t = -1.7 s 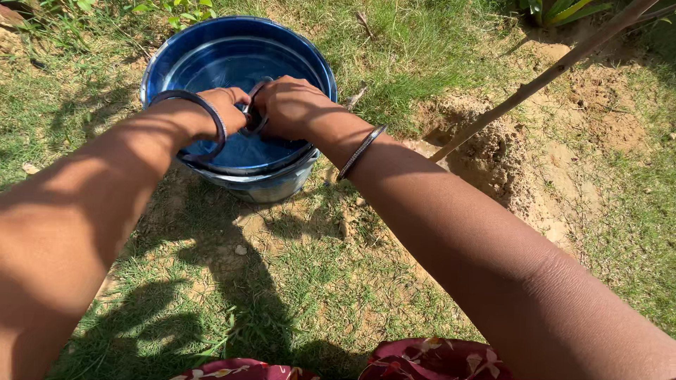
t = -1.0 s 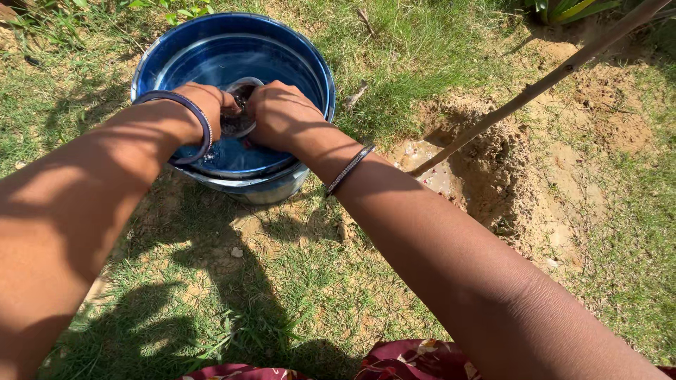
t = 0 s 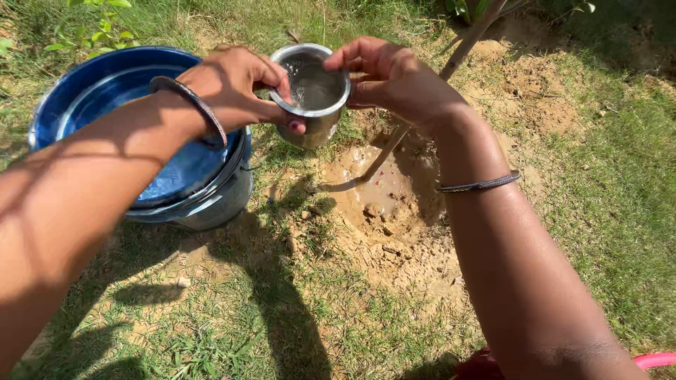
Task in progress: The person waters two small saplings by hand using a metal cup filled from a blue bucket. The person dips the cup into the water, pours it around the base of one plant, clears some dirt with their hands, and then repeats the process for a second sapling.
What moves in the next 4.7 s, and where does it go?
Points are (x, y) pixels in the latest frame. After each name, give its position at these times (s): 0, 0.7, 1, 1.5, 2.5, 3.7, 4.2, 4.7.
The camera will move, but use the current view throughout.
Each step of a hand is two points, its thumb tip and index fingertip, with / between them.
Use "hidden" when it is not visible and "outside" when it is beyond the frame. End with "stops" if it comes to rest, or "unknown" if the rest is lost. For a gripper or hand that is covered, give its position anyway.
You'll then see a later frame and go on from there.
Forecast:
small steel cup: (309, 93) (340, 203) (337, 226) (324, 239) (319, 239) (323, 228) (324, 224) (317, 213)
left hand: (286, 127)/(283, 108) (326, 220)/(325, 209) (333, 248)/(326, 227) (310, 253)/(310, 235) (306, 259)/(299, 245) (303, 228)/(302, 234) (305, 240)/(310, 230) (303, 235)/(302, 222)
right hand: (337, 94)/(326, 71) (358, 189)/(347, 189) (348, 211)/(343, 207) (379, 217)/(376, 210) (370, 228)/(369, 232) (351, 232)/(357, 235) (436, 161)/(428, 159) (361, 238)/(374, 235)

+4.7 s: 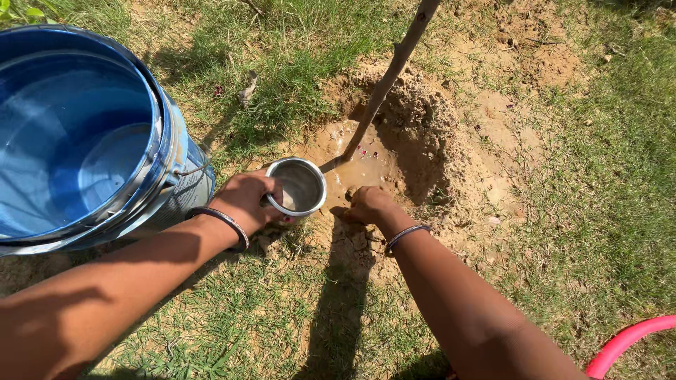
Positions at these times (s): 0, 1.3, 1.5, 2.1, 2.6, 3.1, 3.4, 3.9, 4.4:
small steel cup: (294, 189) (261, 146) (269, 135) (285, 134) (287, 134) (278, 120) (281, 121) (281, 131) (276, 131)
left hand: (280, 215)/(277, 201) (266, 168)/(252, 159) (263, 157)/(260, 151) (273, 158)/(269, 150) (279, 156)/(276, 151) (278, 138)/(273, 133) (280, 136)/(275, 132) (276, 146)/(271, 147) (271, 150)/(267, 142)
right hand: (348, 207)/(363, 203) (325, 189)/(322, 189) (325, 190)/(324, 190) (293, 182)/(293, 173) (292, 176)/(292, 169) (278, 176)/(269, 173) (278, 187)/(281, 190) (411, 148)/(406, 136) (369, 149)/(365, 146)

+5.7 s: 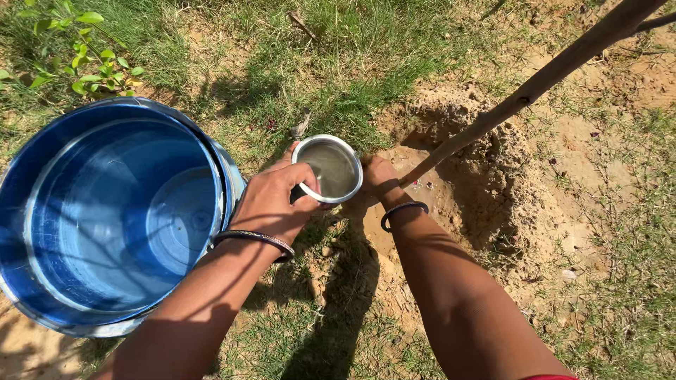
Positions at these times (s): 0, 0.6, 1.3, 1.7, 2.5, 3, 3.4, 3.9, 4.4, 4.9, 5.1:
small steel cup: (326, 171) (324, 186) (357, 224) (363, 223) (290, 234) (254, 251) (58, 219) (145, 156) (181, 162) (184, 178) (179, 176)
left hand: (313, 198)/(310, 188) (325, 206)/(315, 195) (372, 202)/(364, 190) (370, 186)/(366, 193) (299, 219)/(279, 212) (227, 232)/(229, 208) (74, 173)/(91, 151) (167, 210)/(159, 194) (164, 202)/(156, 186) (149, 205)/(145, 185) (141, 198)/(143, 182)
right hand: (353, 169)/(360, 165) (495, 180)/(514, 139) (358, 168)/(351, 173) (376, 178)/(358, 188) (359, 206)/(350, 189) (290, 238)/(287, 229) (116, 206)/(132, 200) (166, 182)/(162, 153) (196, 170)/(199, 164) (203, 176)/(209, 173) (202, 175)/(209, 175)

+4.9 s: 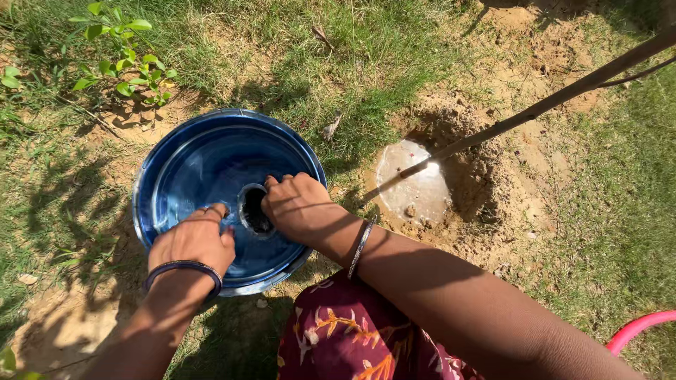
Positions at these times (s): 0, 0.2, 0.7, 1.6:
small steel cup: (258, 209) (254, 207) (263, 199) (299, 186)
left hand: (226, 233)/(219, 212) (222, 227)/(220, 210) (237, 202)/(234, 198) (279, 188)/(281, 183)
right hand: (276, 209)/(279, 206) (276, 209)/(279, 208) (272, 215)/(287, 202) (313, 180)/(315, 176)

